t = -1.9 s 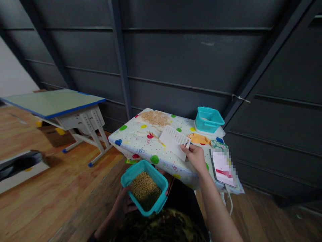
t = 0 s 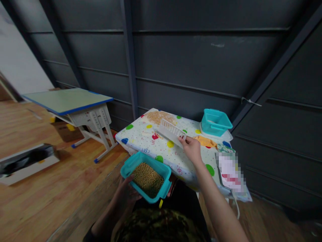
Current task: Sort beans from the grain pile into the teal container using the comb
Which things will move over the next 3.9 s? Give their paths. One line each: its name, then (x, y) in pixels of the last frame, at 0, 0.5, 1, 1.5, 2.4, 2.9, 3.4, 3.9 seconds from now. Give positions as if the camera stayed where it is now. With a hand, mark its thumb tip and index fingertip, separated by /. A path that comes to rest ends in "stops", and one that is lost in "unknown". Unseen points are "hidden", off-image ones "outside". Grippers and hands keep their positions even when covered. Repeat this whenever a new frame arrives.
white plastic comb: (171, 132) (162, 130) (171, 128) (167, 126) (166, 129) (167, 130) stops
right hand: (178, 136)/(183, 146) (167, 133)/(165, 136) (176, 131)/(176, 133) (172, 126)/(179, 133) (173, 129)/(177, 134) (173, 131)/(177, 135) stops

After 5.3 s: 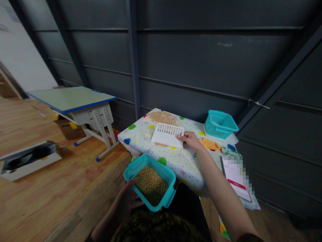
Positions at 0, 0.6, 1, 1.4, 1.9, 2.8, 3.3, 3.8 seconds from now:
white plastic comb: (168, 135) (167, 136) (168, 139) (170, 142) (181, 151) (180, 155) (180, 155) (183, 151)

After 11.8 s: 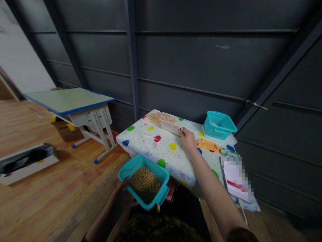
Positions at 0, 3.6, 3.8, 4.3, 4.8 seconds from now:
white plastic comb: (171, 126) (166, 131) (172, 131) (174, 134) (158, 131)
right hand: (179, 131)/(179, 134) (175, 136)/(175, 142) (181, 135)/(183, 143) (181, 139)/(180, 145) (166, 140)/(164, 143)

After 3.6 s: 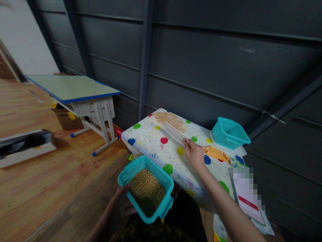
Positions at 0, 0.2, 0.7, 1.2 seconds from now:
white plastic comb: (175, 134) (182, 134) (182, 137) (166, 132)
right hand: (184, 140)/(183, 146) (192, 140)/(192, 149) (190, 144)/(188, 149) (173, 142)/(171, 145)

